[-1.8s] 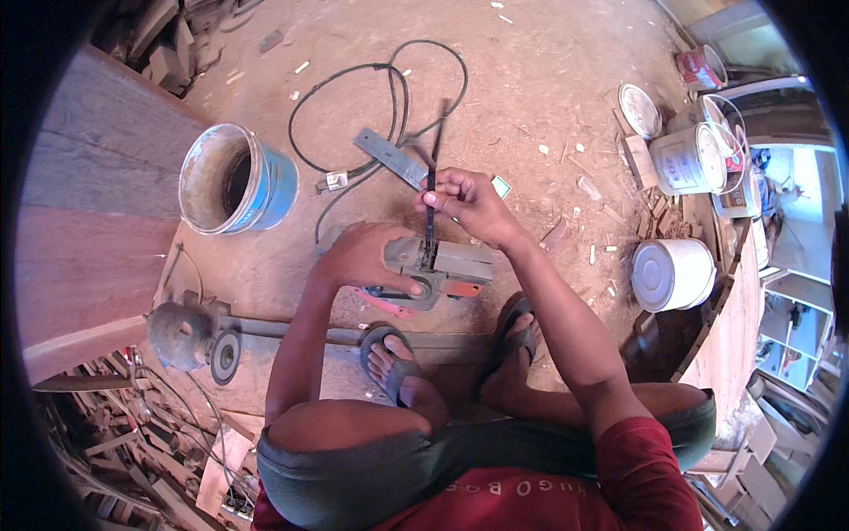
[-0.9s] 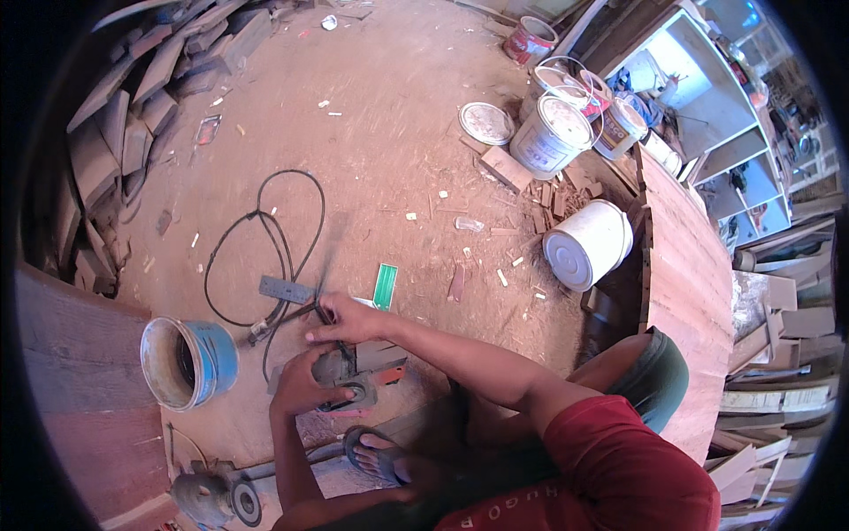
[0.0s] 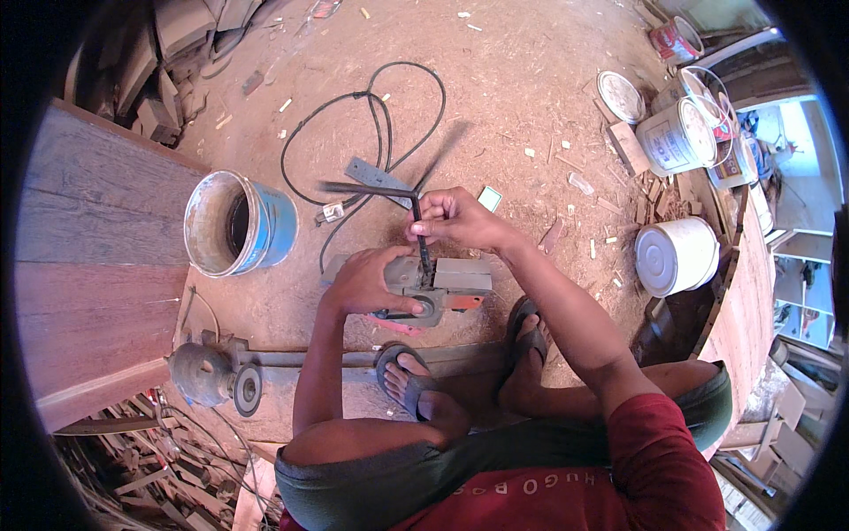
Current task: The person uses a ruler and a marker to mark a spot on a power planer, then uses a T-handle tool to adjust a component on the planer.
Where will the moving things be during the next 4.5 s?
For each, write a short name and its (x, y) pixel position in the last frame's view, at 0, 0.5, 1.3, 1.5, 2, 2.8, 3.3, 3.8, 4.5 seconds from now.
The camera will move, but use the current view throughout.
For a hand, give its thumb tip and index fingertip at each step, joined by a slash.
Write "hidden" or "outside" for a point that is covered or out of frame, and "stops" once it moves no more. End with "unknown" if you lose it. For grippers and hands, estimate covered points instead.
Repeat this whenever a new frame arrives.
black Y-shaped socket wrench: (414, 195) (415, 200) (418, 198) (423, 194) (419, 200) (421, 202) (426, 177) (421, 199) (426, 194)
left hand: (416, 313)/(407, 251) (415, 312)/(407, 251) (415, 310)/(407, 252) (415, 312)/(404, 252) (417, 313)/(406, 252) (417, 312)/(405, 253) (437, 246)/(430, 231) (426, 255)/(425, 252) (425, 290)/(413, 250)
right hand: (412, 228)/(414, 226) (401, 227)/(399, 228) (409, 227)/(423, 229) (397, 230)/(417, 227) (417, 231)/(414, 222) (415, 227)/(408, 230) (419, 204)/(412, 206) (425, 209)/(409, 177) (417, 212)/(403, 187)

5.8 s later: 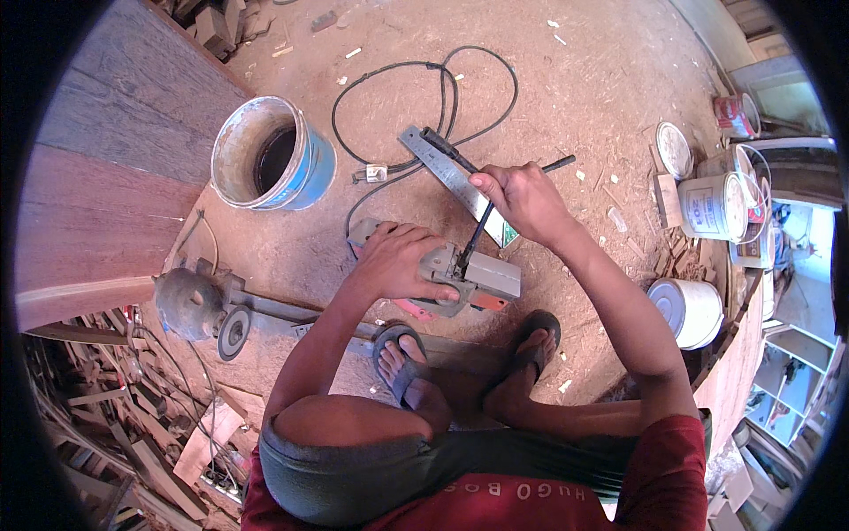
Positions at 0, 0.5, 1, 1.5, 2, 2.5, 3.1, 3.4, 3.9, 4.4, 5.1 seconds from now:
right hand: (471, 177)/(489, 190) (465, 184)/(487, 182) (480, 187)/(481, 176) (468, 187)/(476, 175) (475, 189)/(480, 172) (474, 192)/(482, 171) (480, 189)/(482, 180) (476, 201)/(478, 185) (467, 195)/(475, 186) (471, 199)/(479, 181) (475, 194)/(480, 176)

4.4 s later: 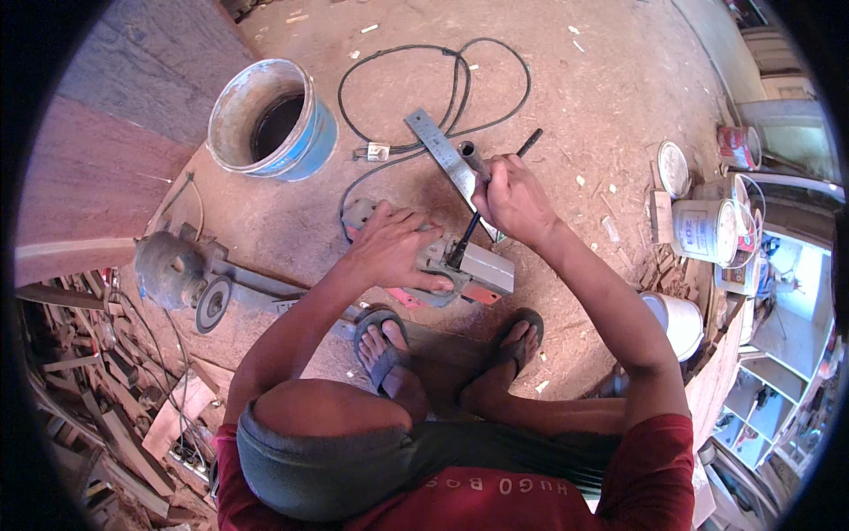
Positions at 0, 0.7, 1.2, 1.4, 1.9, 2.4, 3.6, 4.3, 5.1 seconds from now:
black Y-shaped socket wrench: (491, 183) (498, 176) (496, 182) (496, 184) (494, 189) (500, 189) (510, 172) (499, 185) (493, 176)
right hand: (475, 189)/(485, 172) (479, 184)/(488, 167) (479, 191)/(489, 178) (474, 188)/(488, 174) (468, 191)/(478, 187) (477, 188)/(488, 176) (494, 172)/(501, 156) (485, 174)/(491, 169) (483, 175)/(488, 163)

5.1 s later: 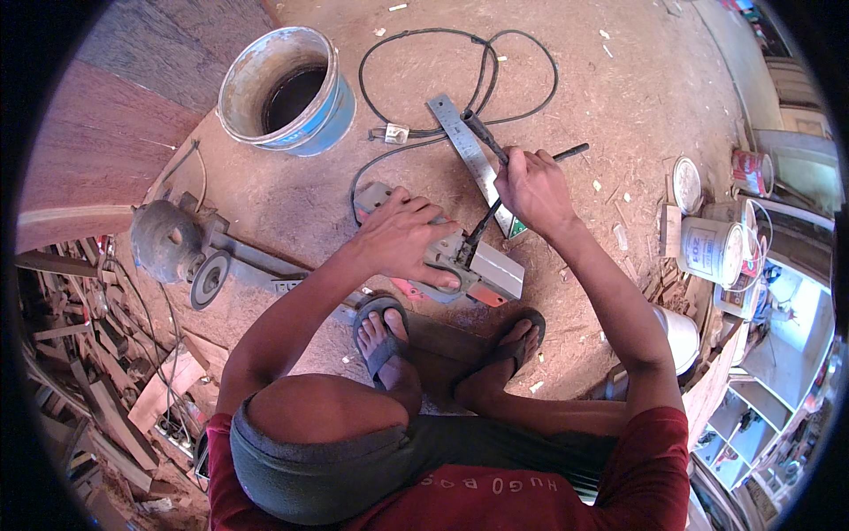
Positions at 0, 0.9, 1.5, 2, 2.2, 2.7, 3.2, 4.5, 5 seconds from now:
right hand: (503, 170)/(510, 159) (498, 174)/(509, 160) (487, 192)/(500, 170) (490, 191)/(499, 170) (488, 191)/(499, 168) (489, 188)/(502, 167) (500, 178)/(515, 162) (489, 184)/(503, 174) (487, 187)/(506, 166)

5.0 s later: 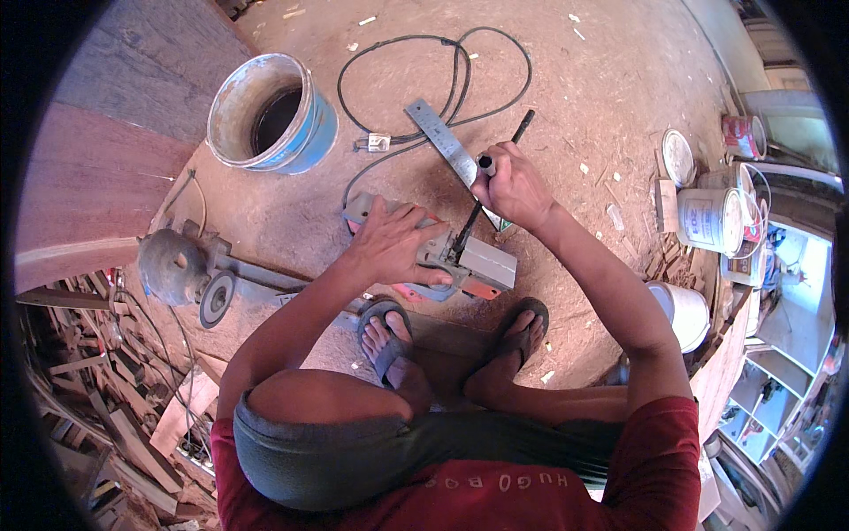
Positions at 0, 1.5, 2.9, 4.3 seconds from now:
black Y-shaped socket wrench: (494, 175) (498, 160) (555, 148) (564, 150)
gray and orange power planer: (432, 250) (372, 263) (396, 271) (419, 233)
left hand: (446, 285)/(442, 225) (440, 296)/(458, 270) (451, 295)/(427, 273) (300, 305)/(292, 294)
right hand: (471, 181)/(486, 159) (479, 169)/(479, 153) (531, 137)/(534, 118) (441, 374)/(423, 306)

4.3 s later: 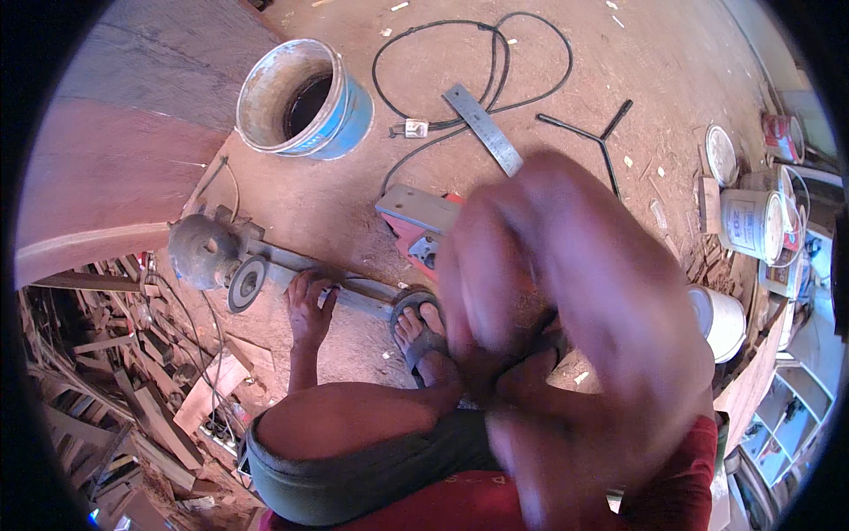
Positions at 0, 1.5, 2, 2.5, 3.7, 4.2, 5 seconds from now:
gray and orange power planer: (427, 232) (469, 240) (465, 237) (465, 236) (460, 232) stops
small slotted metal blade plate: (322, 287) (487, 236) stops
left hand: (327, 301)/(319, 290) (472, 292)/(465, 264) (477, 286)/(467, 255) (479, 285)/(470, 253) (479, 289)/(474, 254) stops
right hand: (454, 392)/(429, 319) (508, 240)/(493, 234) (503, 244)/(488, 241) (501, 244)/(485, 240) (497, 223)/(493, 220) (501, 226)/(498, 218) (494, 223)/(493, 216)

